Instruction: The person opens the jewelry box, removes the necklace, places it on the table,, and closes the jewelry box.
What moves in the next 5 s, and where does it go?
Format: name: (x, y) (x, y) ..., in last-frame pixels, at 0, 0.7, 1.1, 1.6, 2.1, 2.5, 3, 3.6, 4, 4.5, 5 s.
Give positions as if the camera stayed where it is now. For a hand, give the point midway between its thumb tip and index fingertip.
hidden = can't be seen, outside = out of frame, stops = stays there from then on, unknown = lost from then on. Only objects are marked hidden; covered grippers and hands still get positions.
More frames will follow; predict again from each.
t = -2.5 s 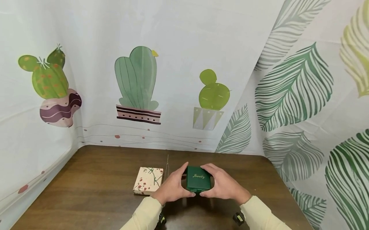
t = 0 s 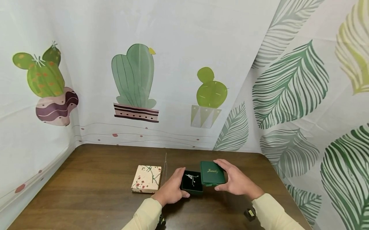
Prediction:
green jewelry box lid: (212, 173) (216, 172) (219, 172) (221, 172) (223, 172) (224, 172) (225, 173) (225, 173) stops
right hand: (215, 175) (220, 174) (222, 174) (225, 174) (227, 174) (228, 174) (228, 175) (228, 175) stops

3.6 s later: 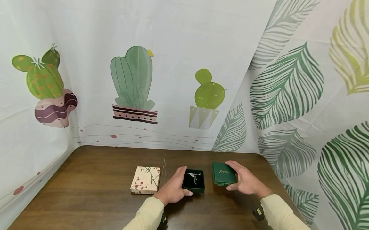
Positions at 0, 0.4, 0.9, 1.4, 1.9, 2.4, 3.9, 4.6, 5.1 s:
green jewelry box lid: (224, 174) (223, 174) (222, 175) (222, 176) (222, 176) (222, 179) (222, 185) stops
right hand: (227, 176) (227, 177) (226, 177) (226, 178) (225, 179) (226, 182) (225, 187) (226, 187) (220, 176)

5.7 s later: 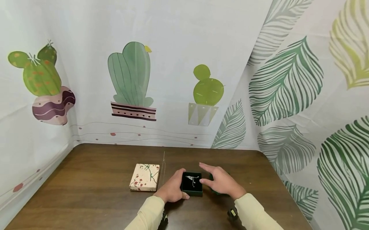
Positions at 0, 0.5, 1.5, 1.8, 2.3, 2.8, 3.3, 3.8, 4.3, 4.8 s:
right hand: (200, 173) (193, 178) (193, 182) (193, 182) (191, 182) (191, 182) (192, 176) (193, 173) (194, 171) (195, 170)

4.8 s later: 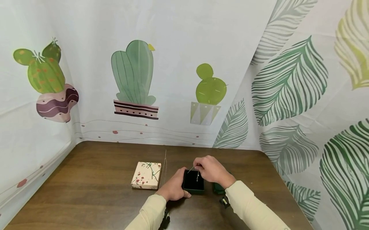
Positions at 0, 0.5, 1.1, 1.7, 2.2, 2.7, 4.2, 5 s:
black velvet insert: (194, 180) (194, 179) (193, 180) (192, 180) (194, 180) (194, 180) (196, 170) (193, 172)
silver pendant necklace: (197, 173) (197, 172) (196, 178) (193, 178) (195, 180) (195, 182) (198, 170) (194, 171)
left hand: (191, 183) (190, 183) (191, 184) (191, 183) (191, 183) (190, 182) (190, 170) (192, 172)
right hand: (196, 169) (197, 168) (196, 174) (195, 177) (201, 173) (201, 175) (205, 164) (196, 173)

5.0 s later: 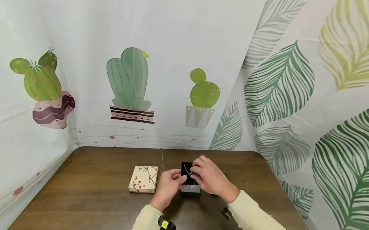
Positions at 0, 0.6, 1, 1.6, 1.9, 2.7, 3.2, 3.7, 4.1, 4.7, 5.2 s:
black velvet insert: (189, 174) (191, 176) (190, 175) (191, 175) (190, 175) (191, 176) (191, 177) (192, 178) (192, 178) (193, 180) (195, 183)
silver pendant necklace: (190, 173) (193, 170) (194, 168) (194, 171) (193, 171) (194, 167) (195, 162) (197, 159) (197, 156) (199, 152) (203, 149)
left hand: (188, 174) (188, 176) (188, 176) (188, 176) (187, 176) (188, 177) (187, 178) (187, 179) (187, 180) (188, 180) (190, 182)
right hand: (192, 175) (192, 169) (193, 170) (192, 171) (191, 172) (195, 165) (197, 160) (198, 155) (198, 152) (200, 145) (204, 138)

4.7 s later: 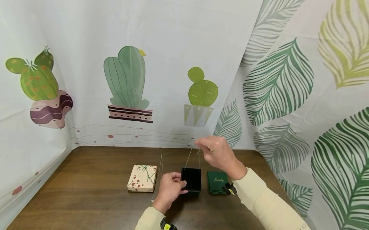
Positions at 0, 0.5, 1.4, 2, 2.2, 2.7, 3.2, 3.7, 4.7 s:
black velvet insert: (191, 180) (193, 182) (192, 185) (191, 189) (188, 188) (182, 186) stops
silver pendant necklace: (197, 151) (201, 148) (206, 150) (206, 146) (206, 148) (206, 152) (207, 154) (209, 154) (211, 158)
left hand: (186, 179) (189, 181) (188, 185) (187, 189) (184, 189) (177, 186) stops
right hand: (198, 144) (202, 138) (211, 133) (210, 131) (210, 132) (210, 137) (210, 143) (211, 145) (212, 148)

